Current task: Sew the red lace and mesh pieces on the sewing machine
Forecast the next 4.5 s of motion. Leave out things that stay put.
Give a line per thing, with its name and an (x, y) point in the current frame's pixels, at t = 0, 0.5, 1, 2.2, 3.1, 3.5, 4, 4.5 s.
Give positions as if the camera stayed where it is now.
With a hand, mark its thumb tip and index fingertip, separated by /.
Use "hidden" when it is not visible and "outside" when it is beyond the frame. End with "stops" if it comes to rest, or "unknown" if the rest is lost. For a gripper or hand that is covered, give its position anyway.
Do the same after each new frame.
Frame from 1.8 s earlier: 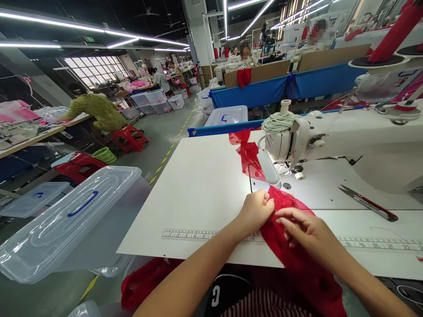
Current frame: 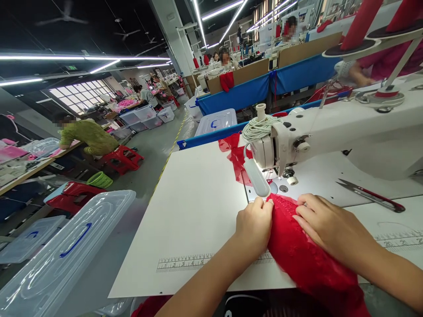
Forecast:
red lace and mesh piece: (304, 252) (302, 246) (300, 243) (298, 239) (298, 240) (299, 237) stops
left hand: (263, 215)/(270, 216) (253, 206)/(262, 207) (276, 213)/(274, 205) (269, 210)/(270, 198) (284, 218)/(271, 194) (280, 217)/(266, 217) (277, 216)/(272, 199) (289, 233)/(274, 201)
right hand: (298, 213)/(298, 223) (285, 207)/(267, 202) (287, 204)/(267, 200) (287, 198)/(272, 200) (283, 197)/(270, 197) (285, 200)/(273, 200) (293, 202)/(276, 204) (291, 204)/(276, 205)

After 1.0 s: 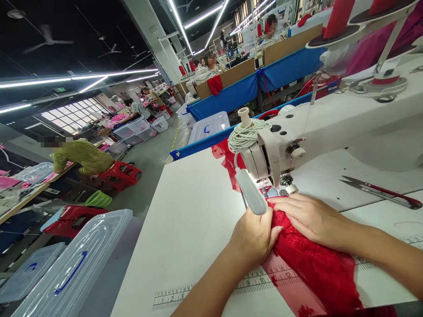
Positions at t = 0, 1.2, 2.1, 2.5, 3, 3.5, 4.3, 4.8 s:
red lace and mesh piece: (312, 260) (309, 255) (308, 256) (309, 253) (310, 251) (309, 251) (306, 245) (305, 244)
left hand: (279, 226)/(277, 215) (272, 222)/(272, 207) (290, 232)/(272, 202) (285, 232)/(269, 231) (281, 230)/(274, 209) (297, 250)/(276, 210) (292, 240)/(275, 206) (293, 245)/(275, 209)
right hand: (291, 213)/(269, 210) (290, 205)/(274, 209) (285, 204)/(271, 206) (288, 209)/(275, 209) (298, 210)/(279, 214) (296, 213)/(279, 215) (295, 206)/(277, 209) (292, 205)/(273, 206)

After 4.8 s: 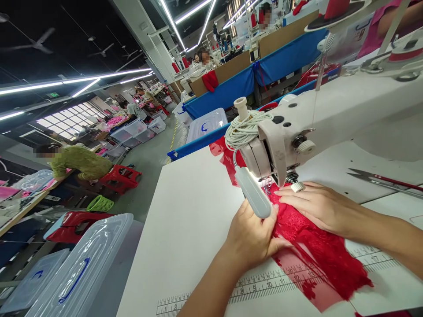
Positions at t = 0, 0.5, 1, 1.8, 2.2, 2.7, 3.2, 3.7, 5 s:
red lace and mesh piece: (314, 246) (314, 247) (313, 245) (308, 239) (304, 231) (304, 234) (296, 223) (297, 227) (290, 192)
left hand: (301, 248)/(280, 208) (303, 247)/(282, 210) (313, 256)/(284, 212) (297, 237)/(276, 202) (289, 228)/(273, 200) (314, 267)/(287, 256) (282, 238)/(288, 245) (286, 245)/(296, 230) unknown
right hand: (297, 204)/(277, 205) (301, 212)/(298, 224) (307, 207)/(300, 220) (307, 201)/(284, 207) (307, 201)/(287, 208) (317, 215)/(288, 215) (328, 226)/(316, 227) (295, 216)/(307, 227) (311, 177)/(305, 179)

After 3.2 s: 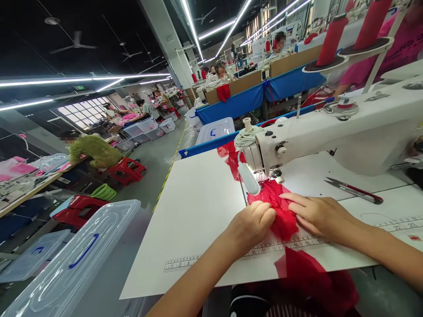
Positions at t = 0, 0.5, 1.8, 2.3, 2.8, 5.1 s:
red lace and mesh piece: (278, 210) (278, 212) (277, 188) (280, 187) (277, 195) (279, 210)
left hand: (265, 216)/(269, 224) (268, 224)/(277, 214) unknown
right hand: (301, 215)/(293, 215) (277, 204)/(285, 213) (293, 177)/(289, 179) (289, 175)/(290, 180) (283, 195)/(279, 182) unknown

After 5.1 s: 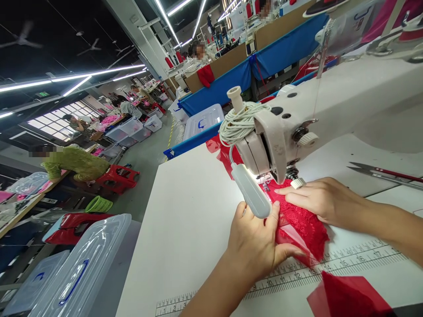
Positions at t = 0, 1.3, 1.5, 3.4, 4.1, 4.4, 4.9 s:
red lace and mesh piece: (299, 222) (299, 220) (299, 221) (295, 217) (294, 213) (284, 194) (286, 198)
left hand: (312, 252)/(277, 203) (309, 248)/(278, 207) (310, 251)/(277, 204) (296, 235)/(270, 201) (290, 230)/(274, 233) (258, 201)/(269, 209) (272, 203)/(268, 213)

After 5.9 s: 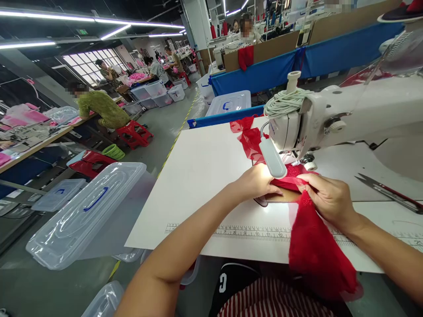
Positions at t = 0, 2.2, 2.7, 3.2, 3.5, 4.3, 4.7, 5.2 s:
red lace and mesh piece: (290, 179) (289, 188) (288, 189) (287, 190) (287, 190) (288, 187) stops
left hand: (281, 190)/(271, 188) (299, 224)/(284, 190) (296, 217)/(284, 186) (294, 216)/(282, 183) (293, 214)/(281, 182) (294, 220)/(281, 183) (290, 215)/(280, 181) (286, 205)/(280, 179)

